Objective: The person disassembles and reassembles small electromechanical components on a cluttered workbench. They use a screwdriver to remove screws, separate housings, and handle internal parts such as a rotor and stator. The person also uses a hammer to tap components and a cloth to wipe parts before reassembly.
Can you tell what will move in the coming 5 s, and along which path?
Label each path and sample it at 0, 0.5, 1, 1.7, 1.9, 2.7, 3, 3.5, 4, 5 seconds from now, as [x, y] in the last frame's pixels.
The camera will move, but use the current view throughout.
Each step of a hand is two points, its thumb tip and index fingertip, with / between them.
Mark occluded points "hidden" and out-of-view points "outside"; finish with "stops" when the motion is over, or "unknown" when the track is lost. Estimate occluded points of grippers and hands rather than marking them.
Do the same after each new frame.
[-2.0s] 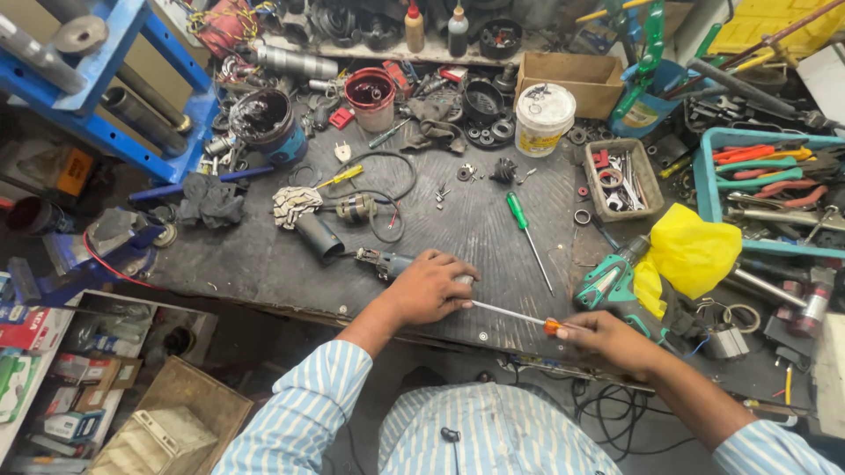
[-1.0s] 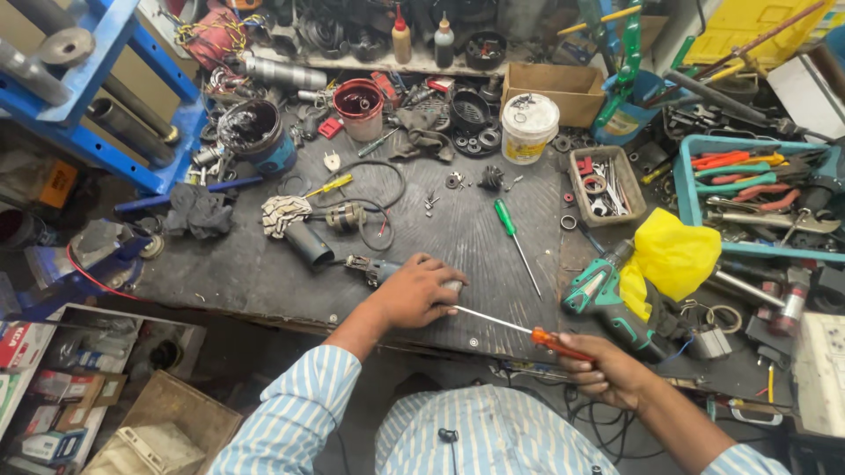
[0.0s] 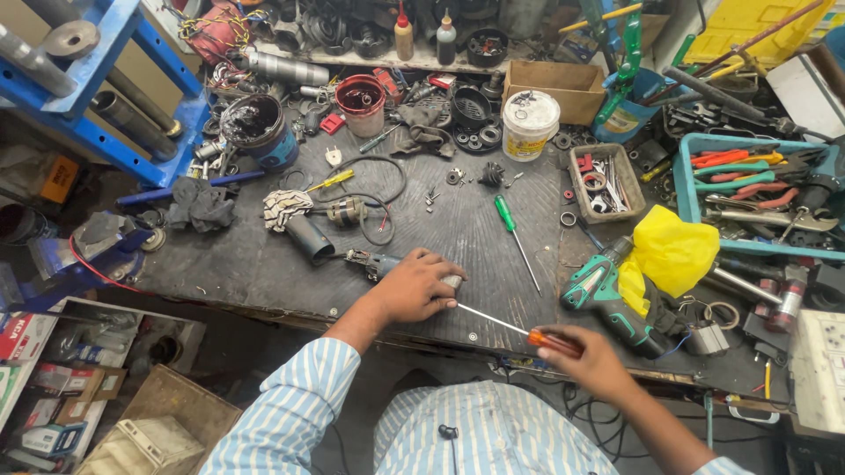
orange-handled screwdriver: [520, 331] [521, 325] [513, 317] [509, 317] [511, 322] [500, 308] [514, 308] [510, 302] [508, 300] [499, 248]
blue-grey grinder motor body: [379, 267] [378, 265] [378, 262] [374, 255] [377, 255] [399, 244] [385, 248] [389, 251] [389, 251] [382, 246]
silver metal gear housing: [448, 281] [446, 280] [443, 276] [436, 271] [436, 271] [456, 260] [439, 260] [437, 260] [437, 260] [443, 252]
left hand: [454, 307]/[447, 302] [453, 307]/[447, 298] [451, 308]/[445, 294] [421, 247]/[430, 210] [419, 244]/[415, 234] [453, 266]/[460, 247] [432, 276]/[433, 257] [467, 289]/[474, 294] [471, 282]/[472, 271] [448, 253]/[449, 246]
right hand: [542, 355]/[541, 328] [554, 339]/[547, 315] [550, 334]/[534, 317] [547, 343]/[531, 312] [538, 342]/[538, 314] [556, 325]/[560, 293] [546, 323]/[541, 302] [535, 313]/[535, 297] [513, 313]/[519, 295] [503, 254]/[510, 245]

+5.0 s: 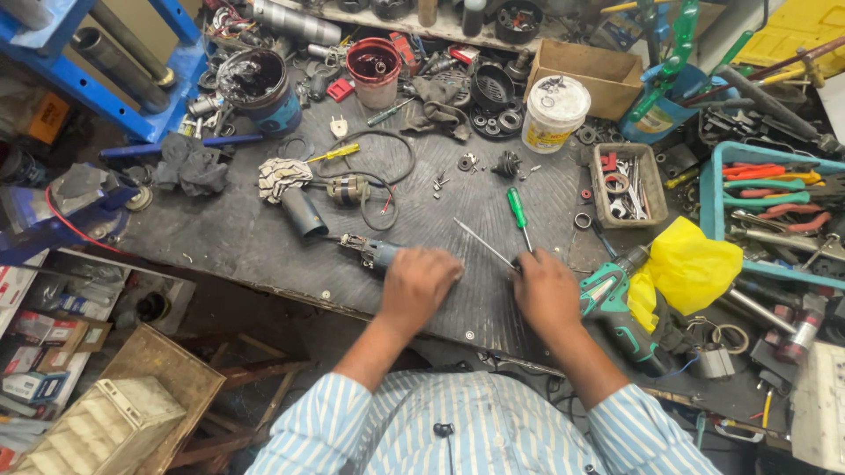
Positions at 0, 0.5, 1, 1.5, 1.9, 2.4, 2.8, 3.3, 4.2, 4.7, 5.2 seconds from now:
blue-grey grinder motor body: [379, 255] [374, 254] [329, 250] [328, 242] [314, 248] [308, 251] [319, 258] [303, 236] [284, 208] [314, 223] [314, 223]
silver metal gear housing: [448, 269] [433, 274] [419, 294] [441, 281] [430, 223] stops
motor rotor with round bearing plate: hidden hidden hidden [365, 247] [330, 254] [340, 256] [354, 270] [371, 255] [428, 233] [463, 261] [478, 257]
black plastic baffle ring: hidden hidden hidden hidden hidden hidden hidden [413, 278] [471, 260] [493, 281] [506, 275]
small dark bearing cap: hidden hidden hidden hidden hidden hidden hidden hidden [406, 232] [433, 262] [459, 162]
left hand: [454, 272]/[456, 265] [412, 190]/[408, 177] [341, 281]/[356, 233] [343, 274]/[359, 214] [322, 275]/[328, 223] [323, 274]/[329, 226] [329, 288]/[347, 236] [311, 263]/[343, 209] [327, 234]/[333, 191] [421, 261]/[424, 243] [463, 171]/[461, 152]
right hand: [513, 275]/[522, 265] [429, 275]/[442, 262] [362, 291]/[379, 240] [371, 267]/[393, 219] [367, 210]/[388, 160] [341, 262]/[370, 233] [347, 287]/[372, 255] [380, 273]/[397, 244] [439, 259]/[460, 224] [479, 279]/[486, 243] [497, 273]/[500, 238]

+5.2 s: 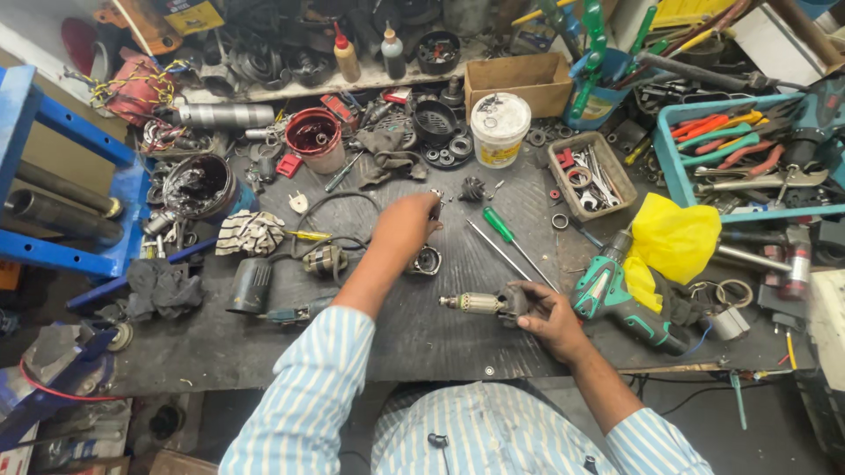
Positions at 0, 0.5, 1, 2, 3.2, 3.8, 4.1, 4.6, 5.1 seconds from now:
motor rotor with round bearing plate: [486, 303] [483, 297] [492, 313] [494, 323] [486, 292] [508, 281] [512, 279] [519, 276] [505, 284]
black plastic baffle ring: [515, 303] [506, 306] [501, 314] [460, 326] [430, 216] stops
small silver combination wrench: hidden hidden hidden hidden hidden hidden hidden [644, 150] [465, 268]
left hand: [445, 224]/[437, 207] [499, 256]/[492, 229] [500, 338]/[501, 286] [472, 355]/[467, 309] [400, 243]/[389, 222] [613, 179]/[621, 182] [648, 157]/[647, 161] [661, 161]/[665, 145] [470, 281]/[459, 255]
right hand: [510, 316]/[500, 276] [505, 315]/[503, 272] [498, 330]/[494, 284] [499, 337]/[492, 294] [453, 303]/[464, 302] [464, 272]/[483, 245] [471, 265]/[484, 228] [483, 271]/[493, 250] [482, 296]/[486, 281]

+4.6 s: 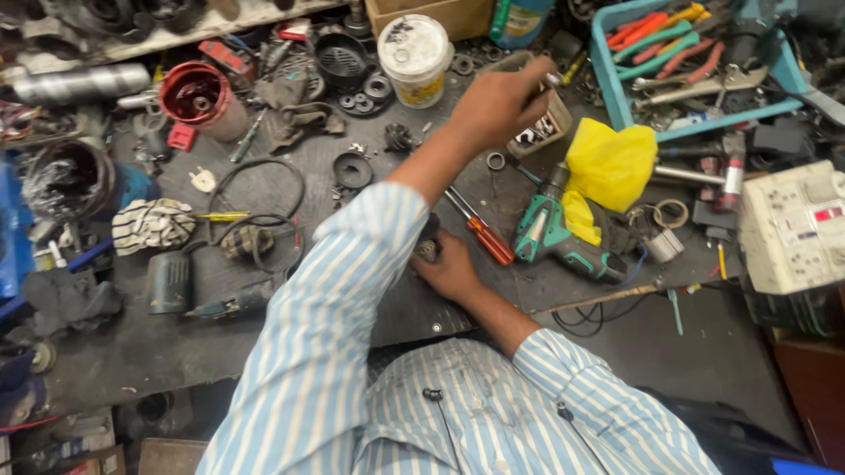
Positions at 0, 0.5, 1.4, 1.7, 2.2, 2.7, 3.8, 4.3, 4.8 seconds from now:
motor rotor with round bearing plate: [428, 243] [423, 247] [380, 291] [338, 314] [356, 302] [406, 280] [422, 276] stops
small silver combination wrench: [547, 82] [359, 255] [224, 331] [138, 359] [213, 360] [331, 330] [332, 339] [325, 303] [289, 353]
left hand: [564, 95]/[569, 74] [385, 250]/[372, 223] [331, 290]/[353, 267] [300, 308]/[319, 285] [336, 294]/[323, 291] [394, 275]/[380, 286] [383, 293]/[382, 279] [363, 284]/[361, 270] [389, 282]/[387, 267]
right hand: [387, 244]/[397, 218] [400, 263]/[404, 246] [372, 317]/[367, 306] [343, 339]/[339, 339] [336, 329]/[341, 315] [376, 287]/[384, 279] [422, 293]/[430, 259] [432, 283]/[430, 263] [425, 283]/[425, 263]

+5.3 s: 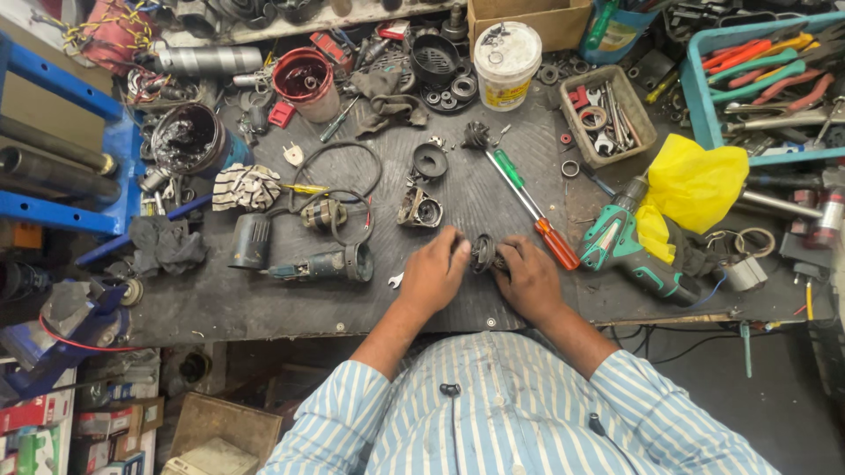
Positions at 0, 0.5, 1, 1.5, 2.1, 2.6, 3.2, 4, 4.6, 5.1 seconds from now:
motor rotor with round bearing plate: [491, 257] [491, 256] [492, 256] [492, 256] [493, 252] [495, 250] [487, 253] [491, 257] [509, 256] [542, 245]
left hand: [466, 245]/[460, 241] [466, 236]/[459, 247] [460, 233]/[469, 239] [475, 258]/[471, 243] [399, 180]/[401, 166] [481, 243]/[463, 189] [493, 274]/[451, 190] [497, 282]/[460, 203] [512, 289]/[495, 188] [443, 301]/[454, 253]
right hand: [492, 268]/[499, 248] [491, 270]/[497, 249] [492, 269]/[499, 247] [493, 272]/[499, 248] [491, 266]/[502, 246] [494, 263]/[504, 243] [492, 272]/[497, 247] [496, 275]/[501, 251] [497, 278]/[511, 235] [515, 273]/[535, 223]

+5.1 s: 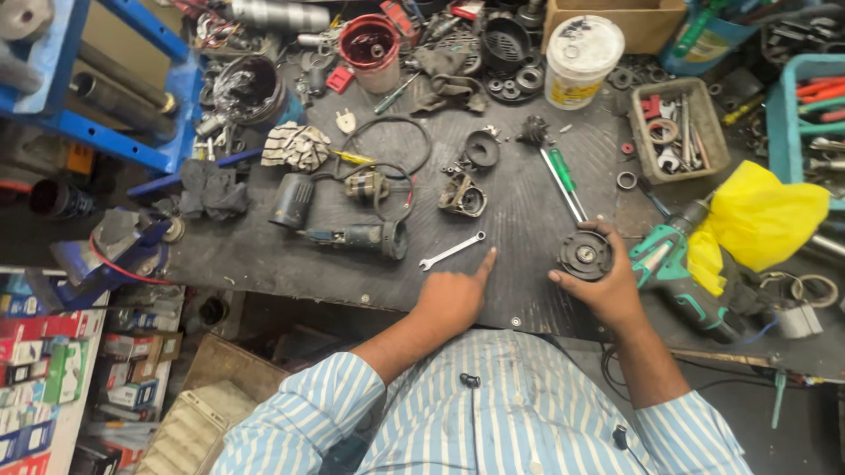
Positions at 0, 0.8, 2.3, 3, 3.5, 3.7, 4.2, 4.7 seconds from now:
motor rotor with round bearing plate: [585, 256] [591, 276] [621, 287] [553, 248] [558, 244] [558, 242] [555, 243] [547, 240]
mallet with red and silver head: outside outside outside [532, 262] [515, 269] [467, 365] [492, 285] [527, 258]
left hand: [472, 294]/[490, 248] [450, 291]/[445, 283] outside [510, 299]/[503, 282] [498, 313]/[494, 301] [495, 339]/[496, 323] [496, 309]/[490, 308] [500, 302]/[495, 287]
right hand: [551, 279]/[582, 232] [558, 301]/[590, 251] [573, 285]/[618, 231] [523, 267]/[554, 221] [526, 259]/[561, 216] [528, 250]/[562, 210] [524, 252]/[558, 212] [520, 259]/[544, 216]

